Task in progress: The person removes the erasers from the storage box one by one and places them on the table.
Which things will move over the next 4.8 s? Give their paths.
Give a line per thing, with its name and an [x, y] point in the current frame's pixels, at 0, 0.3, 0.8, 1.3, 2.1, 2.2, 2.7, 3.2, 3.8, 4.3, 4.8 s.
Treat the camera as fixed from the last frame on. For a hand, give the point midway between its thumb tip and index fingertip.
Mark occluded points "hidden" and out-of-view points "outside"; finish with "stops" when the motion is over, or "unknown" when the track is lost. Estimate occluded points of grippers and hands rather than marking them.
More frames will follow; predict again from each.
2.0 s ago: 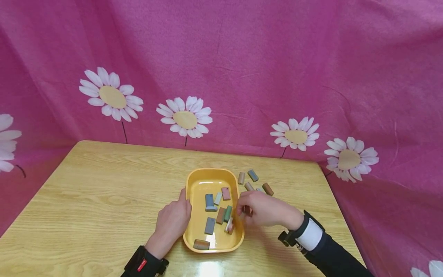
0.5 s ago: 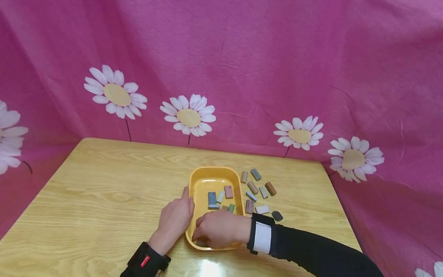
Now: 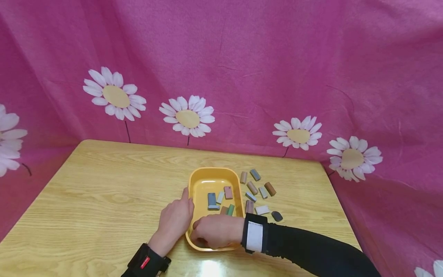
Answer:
long brown and gray eraser: [201, 242] [202, 239] [230, 197] [248, 199] [276, 203] stops
left hand: [193, 192] [194, 193] [194, 191] [193, 191] [193, 191] [193, 191] [192, 190] [217, 178] [235, 189] [233, 188] [200, 164]
right hand: [206, 240] [207, 237] [232, 200] [268, 198] [244, 184] [242, 185] [240, 186] stops

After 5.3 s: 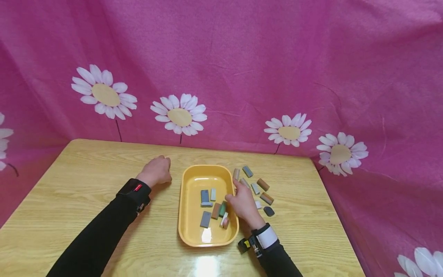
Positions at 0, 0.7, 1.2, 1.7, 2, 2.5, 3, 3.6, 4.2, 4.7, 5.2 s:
orange-brown eraser: [215, 211] [215, 211] [215, 211] [215, 212] [214, 212] hidden hidden hidden hidden hidden [157, 197]
left hand: [172, 172] [213, 175] [225, 200] [223, 203] [223, 205] [222, 203] [220, 201] [220, 192] [216, 196] [180, 176] [165, 187]

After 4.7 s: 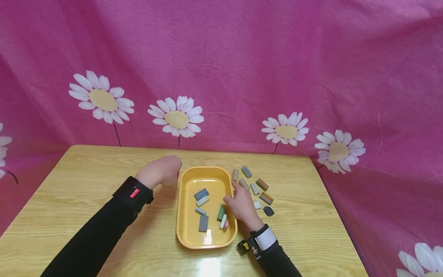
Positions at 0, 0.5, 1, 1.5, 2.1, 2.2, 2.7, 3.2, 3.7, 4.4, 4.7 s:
left hand: [178, 178] [163, 190] [183, 176] [210, 185] [211, 196] [210, 197] [212, 198] [202, 186] [167, 178] [167, 174] [195, 177]

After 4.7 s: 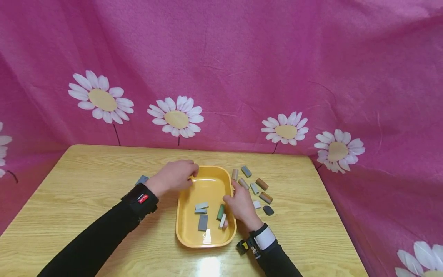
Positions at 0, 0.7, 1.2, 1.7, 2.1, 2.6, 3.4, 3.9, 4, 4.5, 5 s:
left hand: [195, 177] [212, 208] [210, 210] [206, 198] [178, 186] [168, 190] [203, 191] [213, 210] [213, 211] [209, 210] [204, 210]

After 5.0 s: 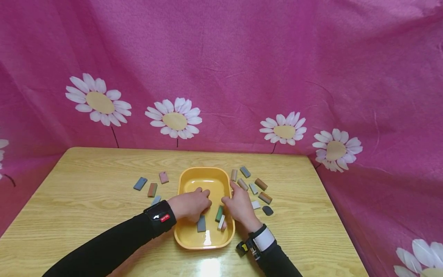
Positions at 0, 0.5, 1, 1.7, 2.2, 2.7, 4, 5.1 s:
gray eraser: [201, 224] [201, 224] [201, 224] [201, 224] [201, 224] [201, 224] [174, 201] [141, 210]
left hand: [203, 211] [203, 204] [174, 182] [152, 191] [170, 187] [204, 214] [180, 201] [166, 197]

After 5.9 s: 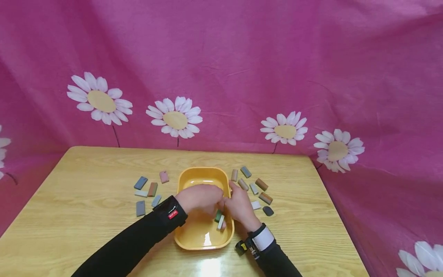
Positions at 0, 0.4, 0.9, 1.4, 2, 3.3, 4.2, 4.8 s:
dark green eraser: [218, 216] [218, 214] hidden hidden [156, 217] [152, 219] stops
left hand: [218, 209] [215, 215] [213, 208] [177, 193] [160, 211] [224, 226] [209, 212] [168, 204]

